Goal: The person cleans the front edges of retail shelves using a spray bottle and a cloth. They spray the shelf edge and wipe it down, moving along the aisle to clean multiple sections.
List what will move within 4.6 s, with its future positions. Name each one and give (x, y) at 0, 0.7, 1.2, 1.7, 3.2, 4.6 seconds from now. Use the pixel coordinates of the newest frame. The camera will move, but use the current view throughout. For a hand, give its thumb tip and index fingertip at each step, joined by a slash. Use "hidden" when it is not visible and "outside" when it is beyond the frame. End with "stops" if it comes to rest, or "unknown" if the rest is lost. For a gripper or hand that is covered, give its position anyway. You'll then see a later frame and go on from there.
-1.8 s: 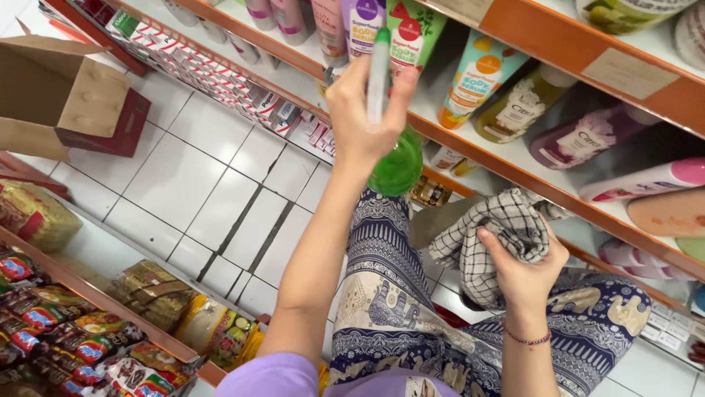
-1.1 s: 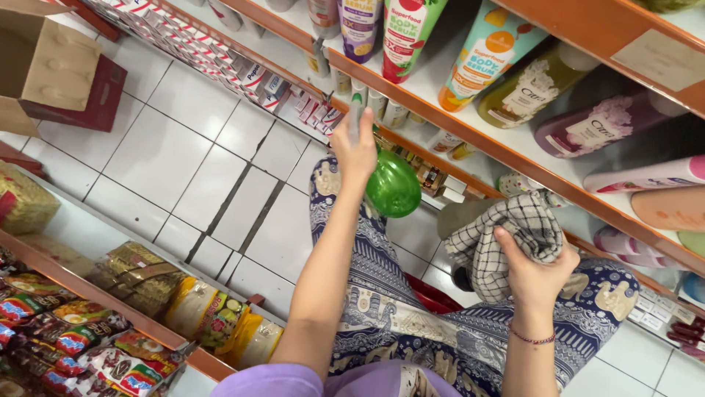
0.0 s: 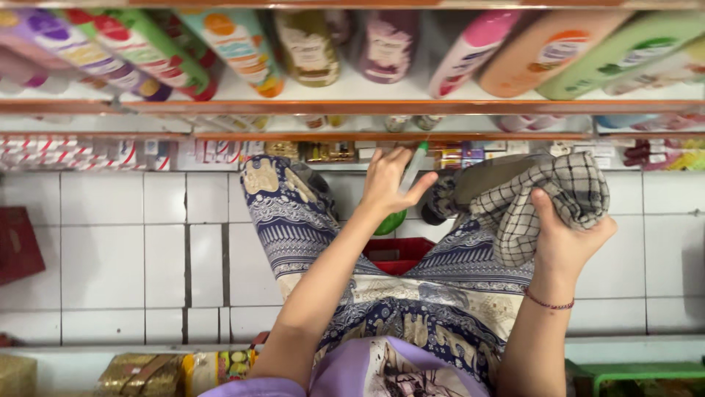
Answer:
green spray bottle: (394, 207) (541, 190) (577, 193) (453, 199) (369, 137) (412, 168)
checkered cloth: (542, 201) (633, 226) (640, 228) (616, 224) (490, 204) (510, 232)
olive green cloth: (490, 179) (587, 195) (618, 195) (572, 195) (448, 187) (459, 193)
left hand: (436, 177)/(416, 152) (565, 189)/(541, 159) (600, 195)/(576, 165) (439, 183)/(424, 180) (366, 174)/(383, 154) (425, 199)/(447, 170)
right hand: (535, 189)/(554, 182) (630, 215)/(648, 215) (639, 218)/(655, 218) (609, 209)/(628, 208) (482, 195)/(494, 189) (532, 232)/(562, 220)

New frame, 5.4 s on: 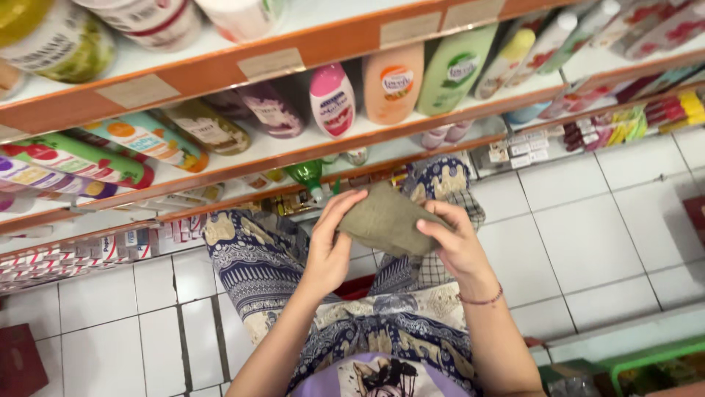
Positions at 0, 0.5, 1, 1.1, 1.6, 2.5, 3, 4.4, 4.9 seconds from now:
olive green cloth: (388, 221) (332, 242) outside outside outside outside outside outside outside
left hand: (345, 234)/(364, 194) (315, 233)/(335, 217) outside outside outside outside outside outside outside
right hand: (420, 226)/(427, 230) (335, 242)/(348, 227) outside outside outside outside outside (86, 44)/outside outside

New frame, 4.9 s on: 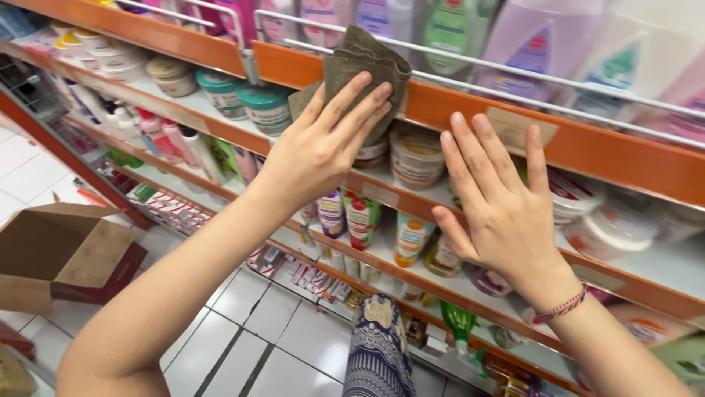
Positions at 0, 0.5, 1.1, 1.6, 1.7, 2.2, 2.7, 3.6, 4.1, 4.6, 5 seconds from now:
olive green cloth: (358, 77) (222, 60) (301, 62) (250, 152) (282, 169) (319, 174) (292, 163) (492, 226) (596, 264) outside outside
left hand: (353, 138)/(381, 96) (242, 117)/(247, 64) (310, 123)/(331, 83) (269, 188)/(241, 144) (298, 204)/(274, 159) (333, 206)/(323, 171) (318, 196)/(312, 163) (470, 250)/(493, 237) (538, 276)/(590, 273) (674, 344)/outside outside
right hand: (434, 204)/(446, 134) (413, 187)/(428, 121) (414, 190)/(430, 124) (422, 231)/(434, 180) (428, 258)/(439, 214) (467, 286)/(471, 258) (467, 292)/(466, 265) (569, 325)/(571, 304) (630, 358)/(633, 337) outside outside

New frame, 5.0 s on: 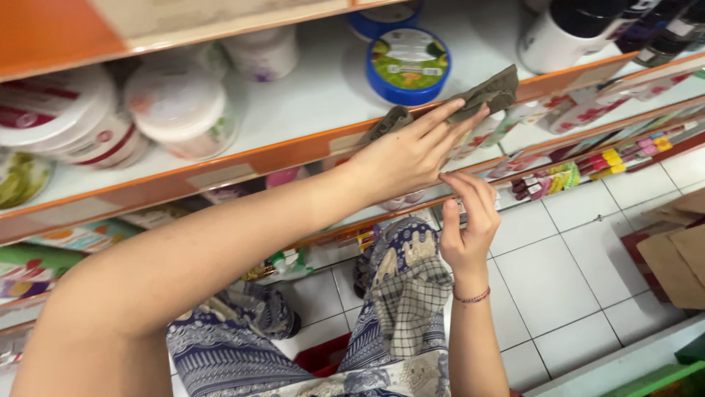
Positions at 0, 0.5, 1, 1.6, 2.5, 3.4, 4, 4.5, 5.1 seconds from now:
olive green cloth: (468, 101) (582, 75) (567, 90) (382, 122) outside (19, 350) (81, 290) (90, 283) (118, 277)
left hand: (426, 153)/(464, 119) (524, 129)/(531, 104) (503, 146)/(513, 126) (368, 172)/(396, 131) (30, 280)/(22, 240) (13, 347)/outside (116, 289)/(67, 280) (128, 277)/(82, 279) (154, 269)/(109, 271)
right hand: (446, 196)/(445, 178) (502, 190)/(497, 175) (511, 195)/(507, 179) (416, 207)/(414, 185) (96, 309)/(72, 294) (180, 321)/(168, 314) (218, 284)/(209, 277) (222, 280)/(215, 274) (246, 271)/(239, 265)

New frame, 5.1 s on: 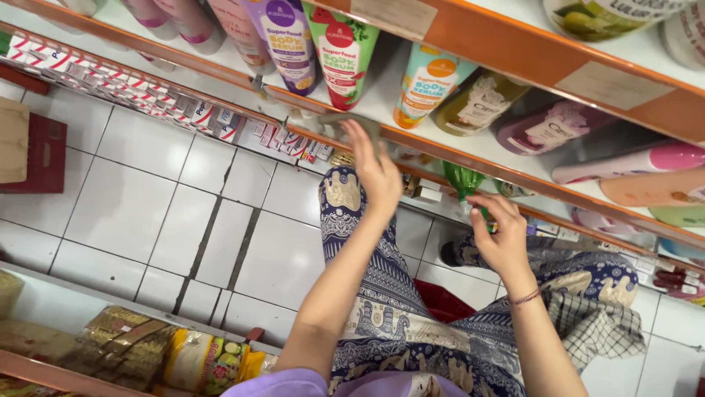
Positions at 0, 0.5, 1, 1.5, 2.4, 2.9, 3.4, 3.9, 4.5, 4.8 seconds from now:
olive green cloth: (350, 129) (482, 174) (477, 170) (597, 208) outside outside (623, 223) (471, 167) (258, 102) (317, 120)
left hand: (380, 143)/(350, 118) (474, 206)/(500, 176) (453, 191)/(491, 174) (547, 211)/(592, 206) outside outside (575, 236)/(626, 225) (434, 199)/(455, 176) (272, 136)/(270, 100) (321, 148)/(316, 112)
right hand: (473, 210)/(469, 198) (506, 216)/(503, 204) (579, 245)/(578, 236) (632, 259)/(632, 248) (663, 289)/(673, 285) (665, 291)/(671, 286) (652, 276)/(662, 272) (587, 243)/(588, 239) (432, 193)/(434, 165) (426, 192)/(448, 154)

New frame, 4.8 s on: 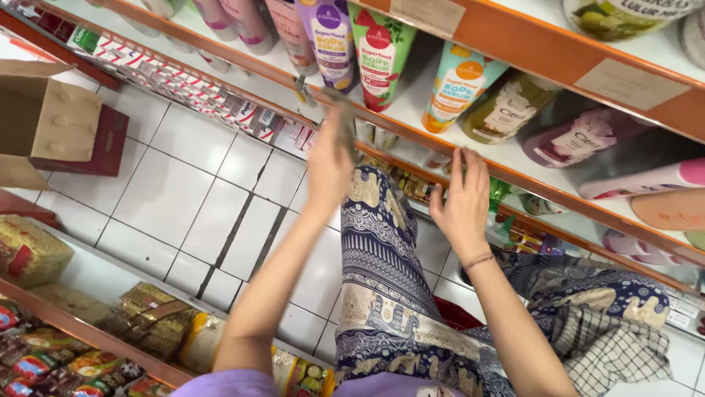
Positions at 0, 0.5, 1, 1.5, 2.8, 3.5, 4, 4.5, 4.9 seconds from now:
checkered cloth: (617, 353) (617, 353) (617, 353) (617, 353) (617, 353) (617, 353) (617, 353) (617, 353) (537, 286)
olive green cloth: (339, 112) (386, 125) (408, 140) (407, 138) outside outside outside outside (602, 357)
left hand: (342, 138)/(339, 105) (391, 153)/(399, 133) (402, 165)/(415, 146) (402, 170)/(420, 143) outside outside outside (616, 356)/(632, 315) (544, 289)/(551, 254)
right hand: (440, 186)/(460, 149) (440, 195)/(449, 158) (436, 197)/(447, 159) (442, 197)/(453, 162) outside outside outside outside (610, 355)/(614, 342)

